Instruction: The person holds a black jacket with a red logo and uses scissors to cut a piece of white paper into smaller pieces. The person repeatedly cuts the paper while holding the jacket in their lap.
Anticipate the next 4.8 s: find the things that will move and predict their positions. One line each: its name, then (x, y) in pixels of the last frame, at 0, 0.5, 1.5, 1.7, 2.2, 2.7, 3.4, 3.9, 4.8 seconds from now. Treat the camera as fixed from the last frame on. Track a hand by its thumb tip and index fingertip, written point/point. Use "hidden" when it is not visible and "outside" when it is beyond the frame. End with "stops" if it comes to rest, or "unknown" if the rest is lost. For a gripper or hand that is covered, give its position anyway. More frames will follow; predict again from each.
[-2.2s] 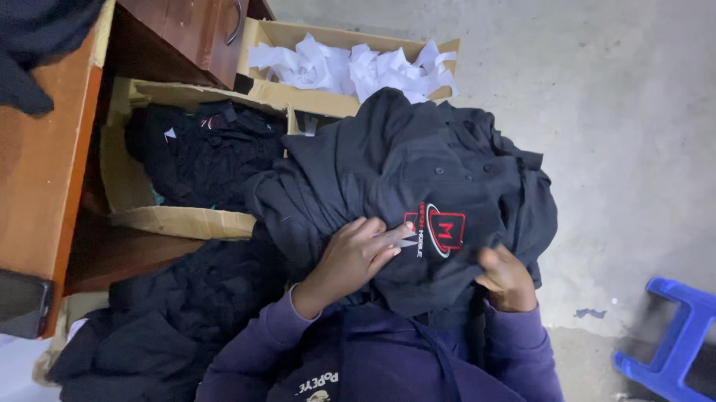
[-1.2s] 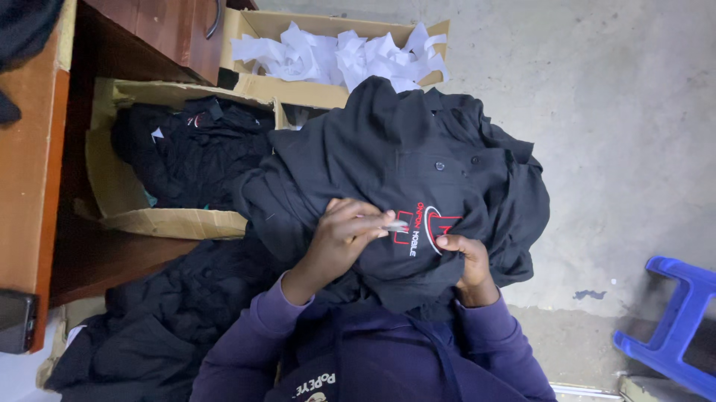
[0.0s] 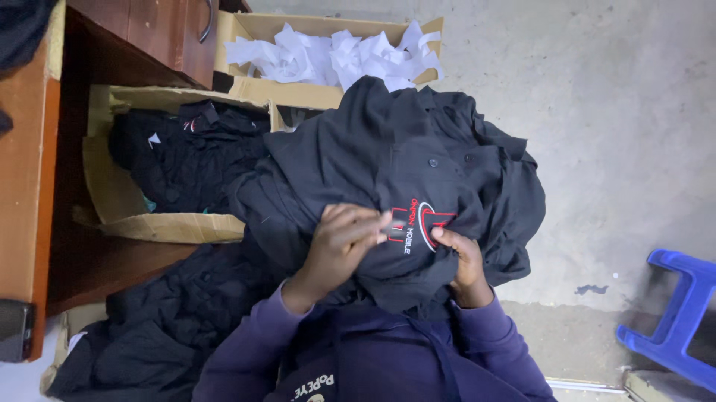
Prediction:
pink thread snips: (387, 227) (386, 237) (398, 232) (399, 230) (403, 231) (392, 223) (395, 223) (416, 258) (414, 257)
left hand: (387, 240)/(392, 225) (386, 253)/(394, 242) (403, 249)/(404, 228) (403, 245)/(404, 224) (406, 244)/(411, 232) (400, 236)/(398, 220) (398, 237)/(398, 220) (421, 272)/(425, 254) (416, 271)/(424, 261)
right hand: (437, 241)/(433, 227) (448, 238)/(446, 227) (427, 247)/(431, 225) (436, 248)/(438, 229) (441, 245)/(439, 224) (444, 249)/(443, 220) (445, 246)/(444, 215) (460, 248)/(458, 222) (470, 245)/(471, 233)

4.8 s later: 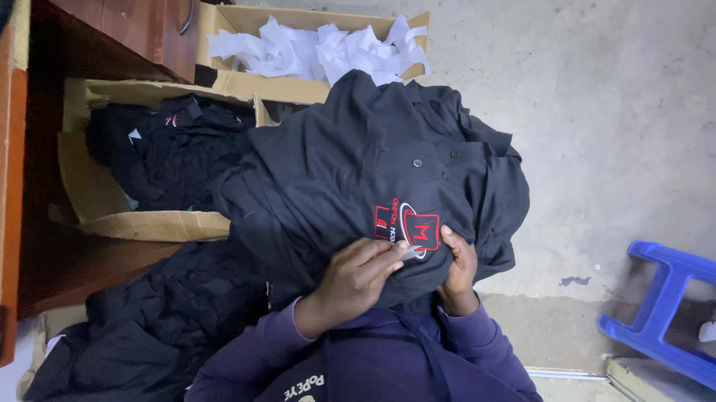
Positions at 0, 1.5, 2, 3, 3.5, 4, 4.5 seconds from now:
black polo shirt with red logo: (378, 193) (381, 189) (370, 183) (225, 194) (350, 187) (368, 191) (348, 187)
pink thread snips: (401, 254) (297, 179) (244, 182) (198, 189) (251, 206) (296, 221) hidden
left hand: (402, 267)/(410, 257) (314, 184)/(330, 160) (260, 178)/(274, 175) (217, 198)/(215, 171) (261, 193)/(275, 171) (311, 235)/(318, 232) (276, 222)/(281, 211)
right hand: (456, 240)/(457, 229) (471, 240)/(471, 228) (410, 196)/(402, 160) (350, 237)/(341, 191) (431, 216)/(434, 196) (491, 213)/(468, 163) (385, 226)/(386, 199)

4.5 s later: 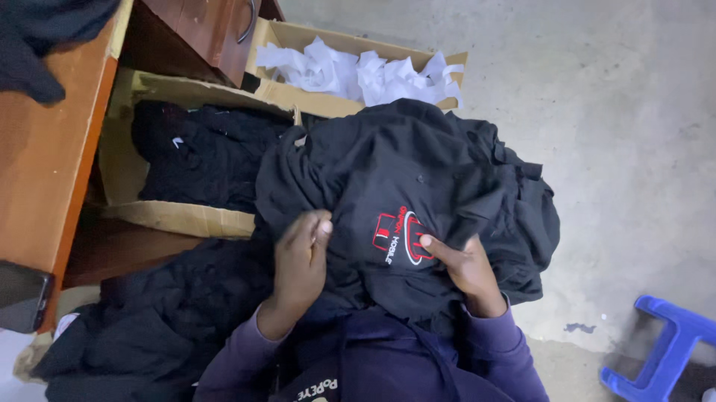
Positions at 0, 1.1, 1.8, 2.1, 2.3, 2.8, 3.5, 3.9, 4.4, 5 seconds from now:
pink thread snips: hidden (386, 224) (374, 229) (371, 231) (373, 230) (377, 232) (382, 230) (375, 244) stops
left hand: (331, 231)/(334, 223) (393, 232)/(398, 206) (379, 244)/(386, 225) (377, 248)/(384, 230) (379, 247)/(386, 229) (379, 246)/(386, 235) (385, 243)/(392, 228) (379, 259)/(384, 243) stops
right hand: (426, 248)/(428, 222) (394, 250)/(401, 217) (435, 270)/(420, 237) (432, 276)/(420, 243) (434, 277)/(421, 240) (436, 272)/(422, 239) (428, 275)/(420, 236) (434, 274)/(421, 242) (438, 270)/(422, 240) (433, 277)/(423, 239)

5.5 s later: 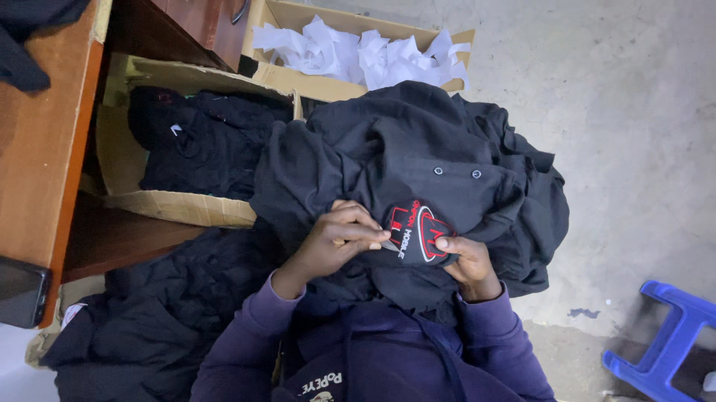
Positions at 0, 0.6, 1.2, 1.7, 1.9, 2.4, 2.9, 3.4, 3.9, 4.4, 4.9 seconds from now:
pink thread snips: (380, 240) (385, 224) (408, 243) (404, 225) (402, 230) (406, 230) (399, 223) (400, 228) (405, 228) (396, 218) (396, 221)
left hand: (382, 250)/(387, 241) (390, 242)/(396, 228) (410, 258)/(412, 237) (408, 241)/(407, 223) (405, 245)/(404, 227) (407, 245)/(413, 232) (403, 238)/(401, 221) (402, 243)/(402, 226) (405, 240)/(410, 230) (399, 233)/(396, 219) (401, 240)/(400, 225)
right hand: (435, 259)/(426, 223) (419, 258)/(426, 226) (455, 237)/(440, 219) (450, 245)/(431, 228) (450, 245)/(431, 225) (451, 245)/(432, 227) (452, 245)/(434, 228) (450, 244)/(434, 228) (452, 244)/(432, 226) (454, 245)/(433, 225) (452, 238)/(436, 217)

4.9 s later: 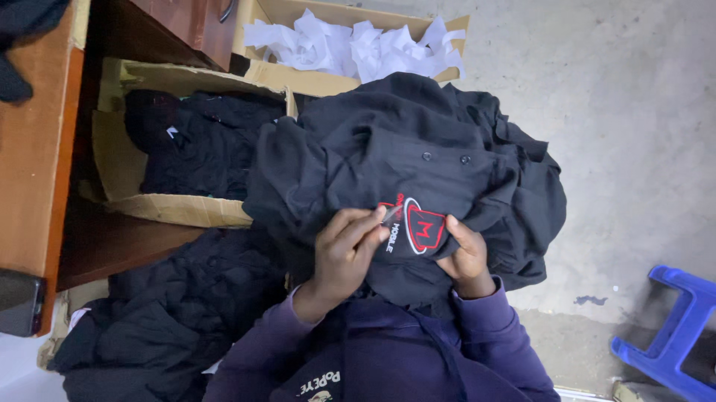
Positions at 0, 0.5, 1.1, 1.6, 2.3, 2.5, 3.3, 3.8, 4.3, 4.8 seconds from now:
black polo shirt with red logo: (397, 190) (389, 192) (388, 192) (391, 191) (389, 191) (390, 193) (406, 207) (401, 223) (381, 218) (384, 215)
pink thread snips: (385, 218) (391, 256) (395, 254) (390, 244) hidden hidden (355, 129) (329, 128) (268, 153) (189, 184)
left hand: (390, 237)/(389, 222) (391, 272)/(394, 256) (394, 267)/(399, 262) (390, 258)/(392, 247) (398, 360)/(425, 369) (309, 128)/(304, 96) (366, 136)/(371, 136) (338, 133)/(347, 125) (334, 175)/(340, 164) (199, 193)/(184, 177)
right hand: (448, 232)/(430, 211) (433, 225)/(429, 211) (436, 224)/(436, 203) (434, 228)/(436, 204) (463, 215)/(447, 210) (471, 258)/(470, 246) (502, 223)/(503, 217) (518, 254)/(527, 231) (459, 238)/(449, 233) (463, 252)/(449, 241)

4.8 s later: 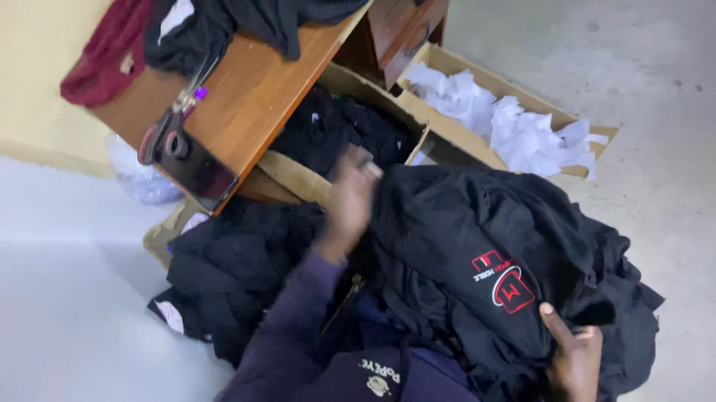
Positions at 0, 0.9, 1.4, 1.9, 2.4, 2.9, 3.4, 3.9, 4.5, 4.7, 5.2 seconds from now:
black polo shirt with red logo: (487, 262) (460, 248) (451, 232) (474, 256) (461, 248) (458, 251) (455, 260) (461, 261) (432, 252) (440, 249) (446, 246)
pink thread snips: (367, 168) (228, 123) stops
white backing paper: hidden (477, 256) (453, 304) (539, 229) (513, 259) (506, 262) (509, 233) (563, 249) (525, 260) (565, 243) (523, 245)
large black-handled scissors: (177, 112) (177, 112) (177, 112) (177, 112) (177, 112) (177, 112) (177, 112) (177, 112) (168, 114) (164, 115) (379, 233)
left hand: (367, 176)/(359, 161) (455, 263)/(462, 250) (468, 277)/(474, 266) (483, 217)/(483, 200) (477, 287)/(495, 252) (460, 273)/(478, 284) (455, 230)/(458, 226) (438, 179)/(443, 168) (172, 141)/(149, 132) (164, 147)/(131, 142) (368, 300)/(384, 289)
right hand: (551, 329)/(542, 312) (483, 333)/(469, 307) (477, 270)/(467, 264) (571, 254)/(570, 266) (518, 301)/(523, 283) (525, 341)/(539, 317) (532, 264)/(539, 270) (547, 305)/(550, 291) (524, 295)/(531, 297) (554, 298)/(561, 275) (513, 279)/(533, 260)

